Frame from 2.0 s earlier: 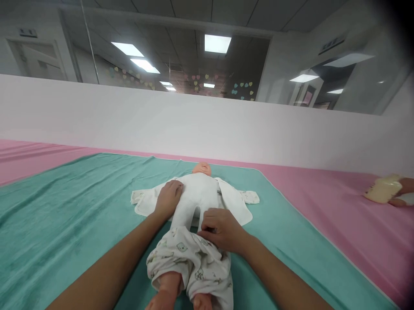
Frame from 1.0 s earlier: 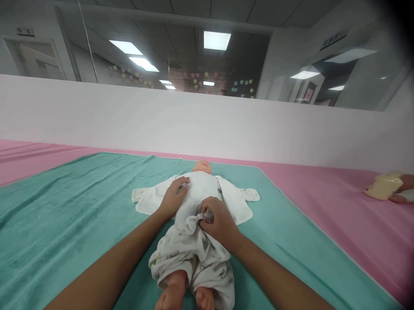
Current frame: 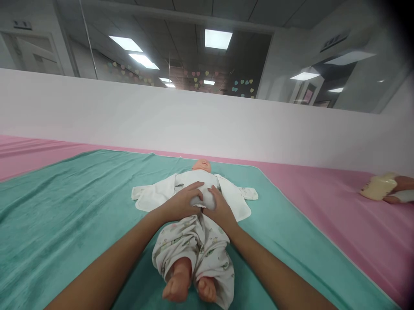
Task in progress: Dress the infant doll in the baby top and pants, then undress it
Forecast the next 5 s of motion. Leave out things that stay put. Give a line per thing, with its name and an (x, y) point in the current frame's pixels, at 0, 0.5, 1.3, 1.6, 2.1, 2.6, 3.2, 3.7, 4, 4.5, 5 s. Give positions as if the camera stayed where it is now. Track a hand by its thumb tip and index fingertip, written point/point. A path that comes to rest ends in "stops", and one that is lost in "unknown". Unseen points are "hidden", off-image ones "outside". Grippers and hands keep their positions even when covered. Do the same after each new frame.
white patterned baby pants: (195, 244) (197, 237) (196, 230) (197, 230) (201, 230) (201, 232) (202, 233) (203, 232) (204, 232) (204, 230) (207, 232)
left hand: (197, 209)/(203, 204) (192, 199)/(202, 197) (189, 191)/(188, 188) (189, 190)/(186, 182) (187, 187)/(189, 185) (183, 195)/(186, 193) (184, 200)/(191, 194) (187, 196)/(187, 197) (189, 193)/(185, 190) (191, 193)/(188, 188) (199, 195)/(203, 191)
right hand: (204, 208)/(208, 189) (214, 204)/(204, 191) (218, 195)/(216, 188) (217, 194)/(216, 188) (222, 191)/(215, 188) (222, 194)/(219, 197) (221, 198)/(225, 201) (221, 199)/(225, 200) (222, 198)/(222, 196) (219, 195)/(217, 196) (216, 197)/(211, 189)

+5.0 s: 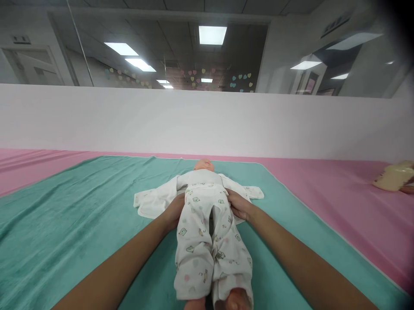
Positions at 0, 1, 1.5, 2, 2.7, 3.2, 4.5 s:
white patterned baby pants: (211, 236) (210, 238) (209, 243) stops
left hand: (199, 198)/(204, 193) (186, 196)/(187, 190) (190, 194)/(184, 196) (186, 194)/(191, 188) (193, 195)/(200, 191) (200, 198)/(199, 199) (184, 196)/(190, 196)
right hand: (218, 198)/(213, 190) (225, 195)/(223, 189) (221, 194)/(225, 196) (225, 194)/(225, 199) (219, 189)/(220, 193) (214, 200)/(217, 199) (215, 200)/(226, 204)

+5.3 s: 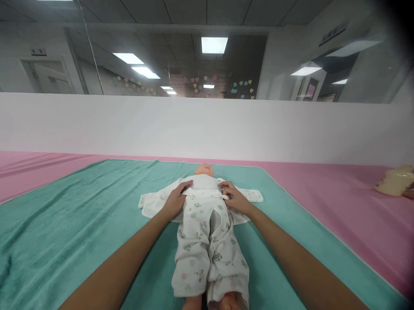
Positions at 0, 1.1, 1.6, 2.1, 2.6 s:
white patterned baby pants: (210, 240) (206, 230) stops
left hand: (185, 198)/(194, 183) (188, 186)/(188, 186) (186, 192)/(186, 193) (193, 194)/(195, 197) (194, 192)/(197, 191)
right hand: (224, 201)/(229, 200) (219, 186)/(223, 189) (220, 190)/(223, 194) (221, 190)/(221, 193) (221, 195)/(221, 193)

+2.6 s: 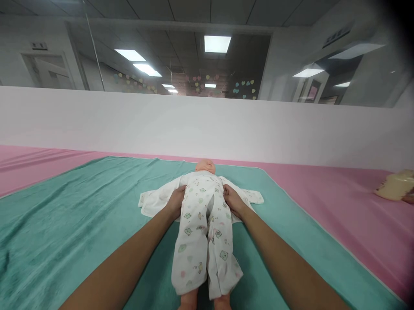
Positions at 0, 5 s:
left hand: (194, 192)/(197, 191) (192, 184)/(196, 183)

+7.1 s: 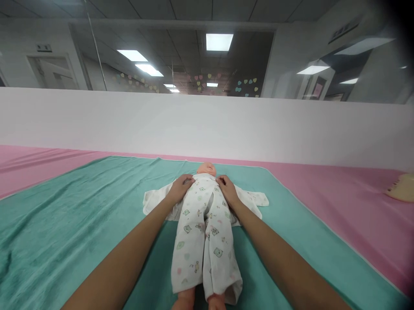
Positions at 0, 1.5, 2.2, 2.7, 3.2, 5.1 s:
white patterned baby pants: (206, 230) (205, 229) (206, 229) (205, 230) (205, 228) (208, 244)
left hand: (193, 180)/(194, 180) (191, 193)/(193, 179) stops
right hand: (218, 179)/(217, 180) (223, 189)/(217, 186) (226, 181)/(225, 185) (222, 190)/(222, 190) (225, 188)/(222, 186) outside

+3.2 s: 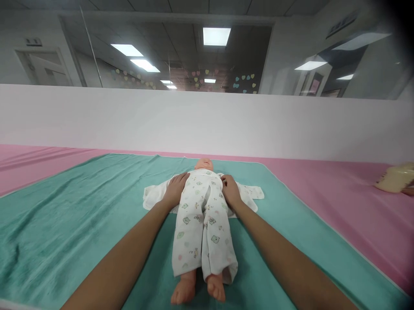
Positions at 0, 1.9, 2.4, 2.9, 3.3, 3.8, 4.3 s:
white patterned baby pants: (204, 220) (206, 231) (205, 236) (201, 221) (199, 231) stops
right hand: (223, 182)/(220, 181) outside outside/(220, 309) (198, 277)/(189, 281) outside (195, 296)/(187, 299) outside

